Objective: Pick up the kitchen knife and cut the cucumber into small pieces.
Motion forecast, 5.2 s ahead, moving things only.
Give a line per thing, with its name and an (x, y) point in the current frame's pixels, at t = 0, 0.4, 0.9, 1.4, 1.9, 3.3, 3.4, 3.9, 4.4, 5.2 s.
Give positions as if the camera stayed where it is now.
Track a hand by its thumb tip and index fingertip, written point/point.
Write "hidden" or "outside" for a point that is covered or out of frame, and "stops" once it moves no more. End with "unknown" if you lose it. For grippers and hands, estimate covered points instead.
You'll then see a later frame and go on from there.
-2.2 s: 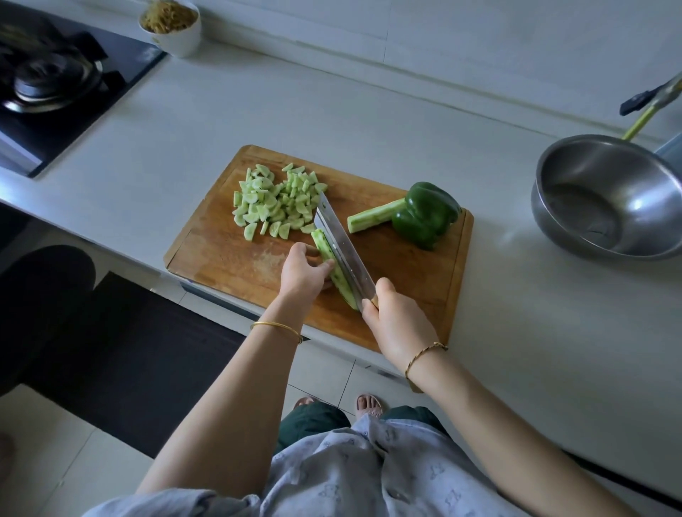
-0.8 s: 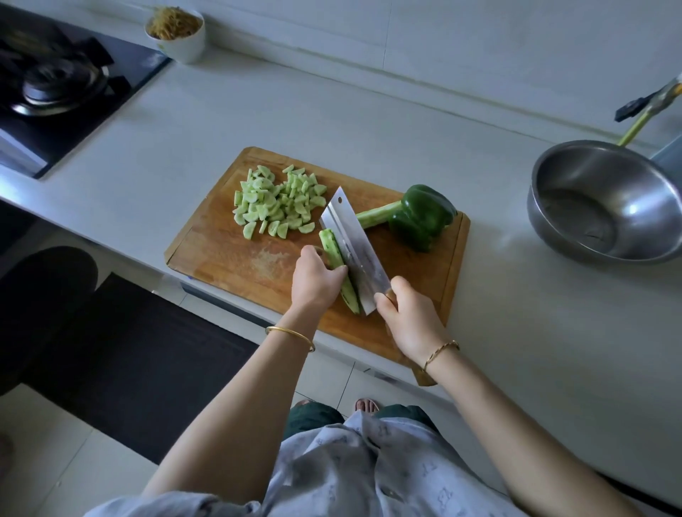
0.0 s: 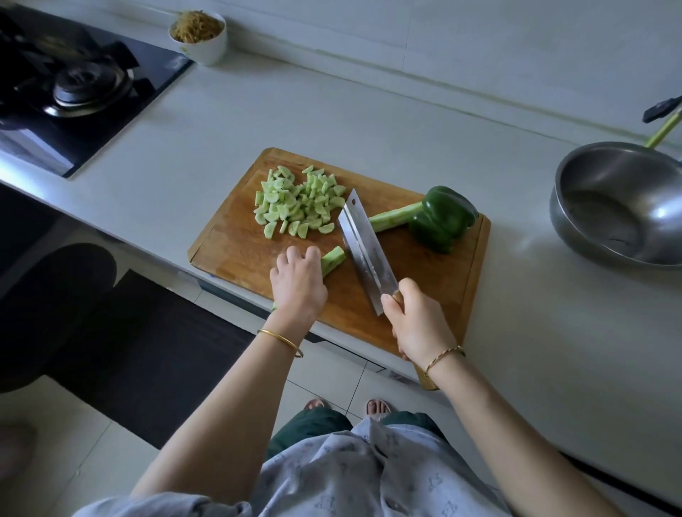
steel cleaver with wooden handle: (370, 256) (365, 248) (358, 221) (349, 166) (324, 164) (336, 175) (340, 182) (325, 217) (276, 203) (239, 172)
peeled cucumber half: (323, 267) (324, 257) (303, 258) (303, 258) (303, 258) (303, 258) (303, 258) (268, 254) (242, 252) (199, 217)
pile of chopped cucumber pieces: (297, 201) (297, 201) (297, 201) (303, 200) (296, 192) (291, 187) stops
left hand: (306, 278)/(311, 258) (321, 254)/(332, 237) (312, 241)/(327, 227) (307, 240)/(261, 183) (297, 227)/(276, 173) (293, 217)/(288, 213) (313, 226)/(304, 218) (292, 249)/(286, 234) (257, 247)/(256, 236) (239, 225)/(243, 214)
right hand: (384, 291)/(395, 305) (377, 286)/(388, 297) (368, 256)/(379, 270) (349, 199)/(353, 205) (327, 203)/(330, 205) (349, 216)/(357, 224) (357, 224)/(362, 229) (345, 258)/(353, 258) (307, 238)/(314, 233) (256, 206)/(265, 209)

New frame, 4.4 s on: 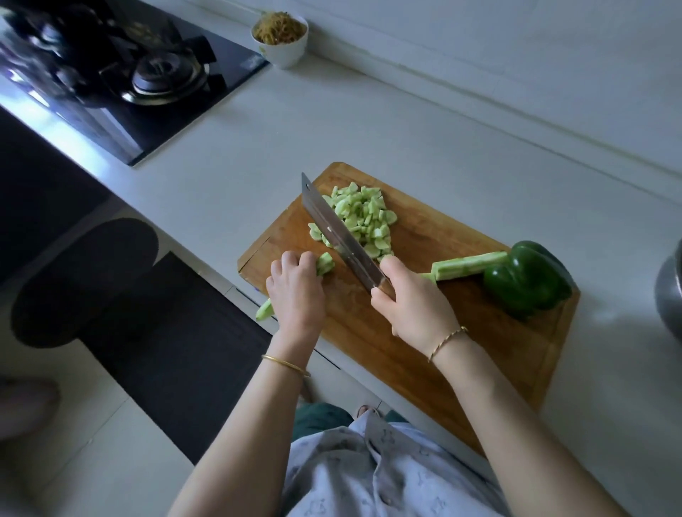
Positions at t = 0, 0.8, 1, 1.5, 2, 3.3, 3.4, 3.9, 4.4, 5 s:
steel cleaver with wooden handle: (343, 238) (306, 194) (304, 194) (301, 194) (300, 191) (300, 192) (299, 195) (301, 191) stops
peeled cucumber half: (296, 286) (257, 237) stops
left hand: (309, 275)/(309, 262) (293, 247)/(299, 234) stops
right hand: (371, 282)/(380, 278) (318, 235)/(328, 240) (312, 235)/(321, 241) (310, 237)/(316, 244) (311, 233)/(318, 242) (312, 232)/(317, 240) (311, 234)/(318, 241) (314, 229)/(321, 238) stops

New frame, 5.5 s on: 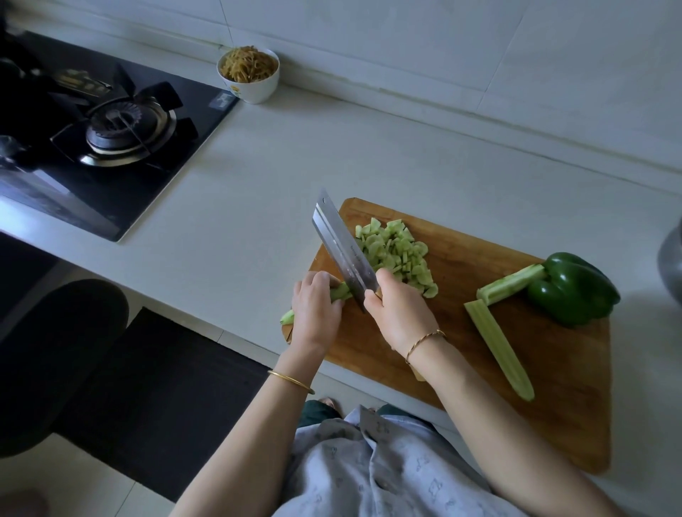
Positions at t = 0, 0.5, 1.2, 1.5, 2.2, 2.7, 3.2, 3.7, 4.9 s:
peeled cucumber half: (317, 303) (322, 299) (326, 296) (327, 295) (334, 291) stops

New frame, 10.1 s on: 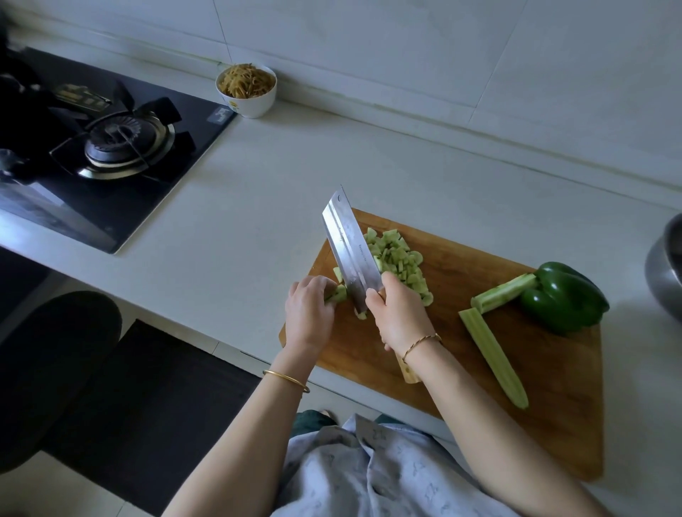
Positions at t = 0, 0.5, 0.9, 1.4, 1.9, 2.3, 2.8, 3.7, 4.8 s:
steel cleaver with wooden handle: (353, 252) (344, 258) (349, 251) (339, 260) (341, 257) (342, 251) (333, 259) (341, 256) (372, 235)
pile of chopped cucumber pieces: (396, 263) (396, 263) (396, 263) (396, 263) (396, 263) (396, 263) (396, 263) (396, 263) (363, 273)
left hand: (328, 297)/(332, 287) (325, 298)/(328, 290) (328, 296)/(330, 288) (323, 299)/(326, 293) (320, 299)/(326, 294) (319, 298)/(322, 295) (319, 299)/(323, 300) (318, 296)/(323, 298) (423, 250)/(416, 255)
right hand: (370, 285)/(377, 295) (364, 290)/(368, 293) (367, 287)/(374, 297) (359, 293)/(366, 303) (359, 292)/(364, 297) (358, 288)/(365, 297) (353, 293)/(360, 302) (359, 290)/(364, 301) (412, 304)/(435, 292)

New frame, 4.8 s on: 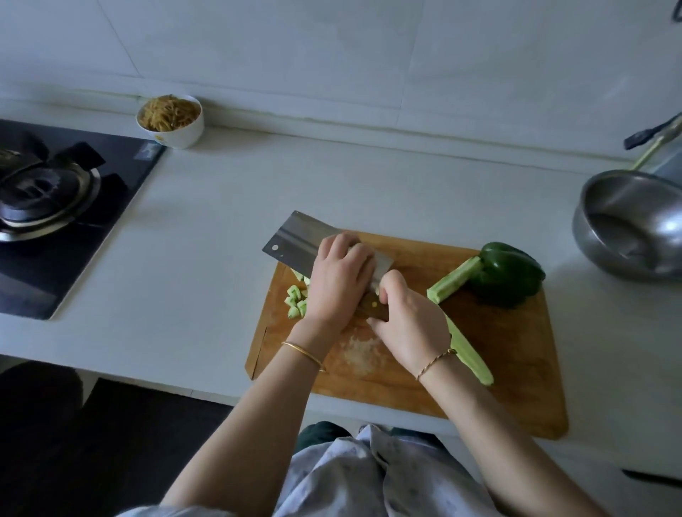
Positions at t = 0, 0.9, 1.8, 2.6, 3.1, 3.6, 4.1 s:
steel cleaver with wooden handle: (318, 250) (405, 235) (460, 256) (431, 288) (411, 299) (384, 294) (305, 314)
peeled cucumber half: (465, 349) (465, 349) (450, 356) (402, 344) (382, 349) (349, 369) (253, 377)
pile of chopped cucumber pieces: (320, 288) (351, 277) (335, 283) stops
left hand: (369, 256)/(365, 261) (339, 264)/(338, 261) (438, 333)/(406, 309) (402, 349)/(376, 314) (375, 348)/(365, 324) (354, 352)/(338, 334) (269, 356)/(257, 337)
right hand: (369, 310)/(387, 295) (423, 298)/(452, 284) (498, 310)/(500, 287) (473, 325)/(462, 306) (450, 330)/(450, 325) (427, 325)/(427, 320) (342, 339)/(343, 335)

